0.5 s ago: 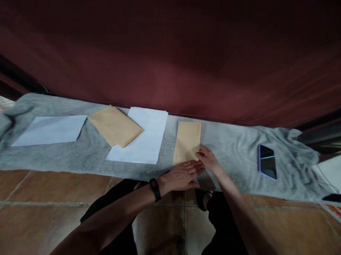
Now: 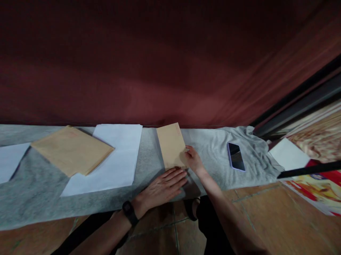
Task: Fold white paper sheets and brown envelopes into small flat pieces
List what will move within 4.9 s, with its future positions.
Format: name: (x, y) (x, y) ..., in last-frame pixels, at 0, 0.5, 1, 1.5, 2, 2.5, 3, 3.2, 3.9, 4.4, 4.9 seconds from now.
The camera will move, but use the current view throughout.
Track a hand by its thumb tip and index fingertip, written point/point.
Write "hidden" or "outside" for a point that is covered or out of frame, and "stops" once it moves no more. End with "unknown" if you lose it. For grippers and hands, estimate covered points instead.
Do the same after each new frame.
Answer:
narrow brown envelope: (173, 145) (215, 146) (212, 145) (216, 149) stops
white paper sheet: (113, 157) (113, 157) (113, 157) (110, 157) (111, 161) (117, 159) (165, 160) stops
left hand: (181, 191)/(187, 182) (175, 182)/(182, 176) (158, 164)/(161, 155) (133, 164)/(130, 157) (135, 168)/(134, 165) (142, 159)/(143, 162) (171, 163)/(175, 164) (163, 167)/(163, 156) (163, 165)/(162, 153) (163, 171)/(164, 155) (160, 169)/(154, 155)
right hand: (186, 154)/(183, 149) (227, 152)/(227, 149) (218, 151)/(218, 147) (201, 152)/(201, 149) (192, 151)/(191, 146) (174, 151)/(172, 149) (178, 154)/(178, 152) (181, 155)/(180, 151) (182, 151)/(185, 140) (164, 171)/(164, 157) (178, 167)/(182, 154)

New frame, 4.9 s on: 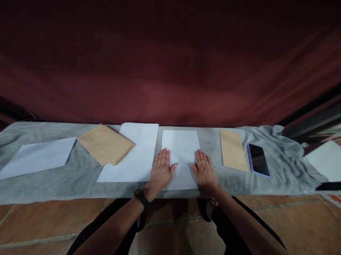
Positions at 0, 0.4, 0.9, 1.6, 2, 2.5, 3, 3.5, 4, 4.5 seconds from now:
left hand: (174, 165)/(169, 152) (182, 177)/(184, 163) (173, 167)/(168, 155) (178, 143)/(177, 135) (173, 141)/(167, 134) (180, 153)/(177, 142) (179, 163)/(174, 150) (180, 189)/(183, 171) (172, 190)/(184, 178) (168, 159)/(167, 160)
right hand: (193, 165)/(197, 153) (183, 177)/(183, 162) (196, 164)/(200, 154) (180, 141)/(180, 136) (186, 141)/(191, 134) (193, 145)/(196, 138) (188, 160)/(190, 149) (198, 158)/(197, 149) (202, 159)/(197, 150) (201, 161)/(197, 159)

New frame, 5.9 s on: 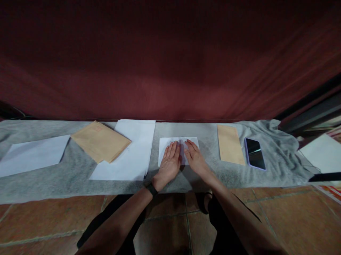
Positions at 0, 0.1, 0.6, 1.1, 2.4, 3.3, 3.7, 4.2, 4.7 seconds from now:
left hand: (178, 157)/(180, 146) (181, 158)/(182, 146) (174, 149)/(172, 139) (169, 152)/(164, 142) (168, 155)/(165, 144) (175, 148)/(172, 139) (173, 149)/(167, 139) (172, 152)/(166, 141) (184, 167)/(182, 154)
right hand: (186, 150)/(184, 143) (180, 151)/(178, 143) (181, 148)/(182, 140) (191, 148)/(196, 140) (193, 151)/(198, 142) (185, 150)/(188, 140) (189, 150)/(194, 140) (190, 154)/(193, 143) (183, 163)/(182, 151)

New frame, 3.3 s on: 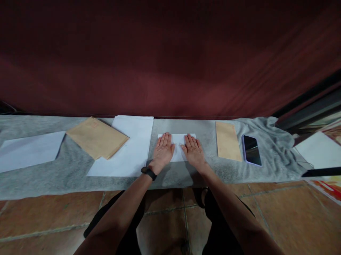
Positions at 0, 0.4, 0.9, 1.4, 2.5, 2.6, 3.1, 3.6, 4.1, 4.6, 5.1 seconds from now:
left hand: (173, 145)/(170, 135) (171, 146)/(165, 136) (170, 148)/(164, 138) (182, 163)/(180, 150) (182, 165)/(178, 150) (180, 163)/(177, 150) (175, 160)/(173, 148) (171, 154)/(168, 143) (177, 157)/(179, 146) (175, 152)/(171, 142) (176, 151)/(172, 140)
right hand: (183, 146)/(186, 137) (187, 146)/(193, 137) (188, 151)/(191, 139) (181, 159)/(180, 148) (190, 153)/(193, 142) (191, 153)/(194, 143) (180, 156)/(181, 146) (191, 152)/(195, 143) (177, 153)/(178, 145) (185, 151)/(190, 141) (187, 148)/(190, 139)

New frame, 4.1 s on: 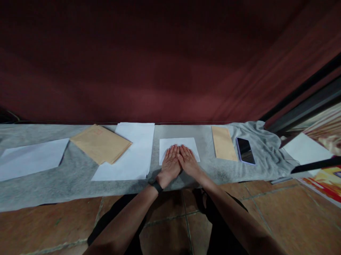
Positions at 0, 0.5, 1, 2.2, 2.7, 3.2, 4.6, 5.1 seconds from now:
left hand: (179, 159)/(179, 149) (176, 155)/(173, 145) (177, 153)/(173, 144) (179, 155)/(179, 146) (173, 149)/(170, 140) (177, 152)/(176, 143) (176, 153)/(173, 144) (173, 152)/(170, 143)
right hand: (178, 155)/(179, 148) (186, 154)/(189, 144) (188, 151)/(190, 142) (181, 152)/(181, 144) (186, 147)/(189, 140) (180, 149)/(181, 141) (182, 152)/(183, 143) (184, 151)/(186, 142)

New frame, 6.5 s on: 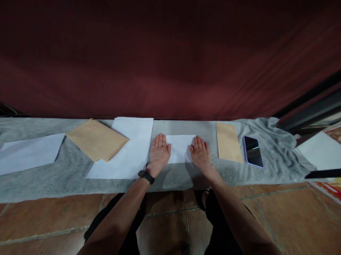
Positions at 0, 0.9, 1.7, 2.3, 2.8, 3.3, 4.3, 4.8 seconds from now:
white paper sheet: (179, 149) (177, 149) (178, 149) (179, 141) (172, 141) (178, 148) stops
left hand: (169, 145)/(163, 136) (179, 154)/(177, 143) (178, 154)/(176, 143) (182, 152)/(181, 138) (167, 140)/(169, 137) (164, 152)/(156, 139) (174, 152)/(175, 141) (171, 149)/(165, 139)
right hand: (192, 147)/(196, 138) (184, 150)/(186, 140) (196, 147)/(199, 146) (195, 138)/(194, 141) (189, 143)/(189, 141) (193, 144)/(192, 140) (176, 149)/(177, 140) (185, 149)/(190, 139)

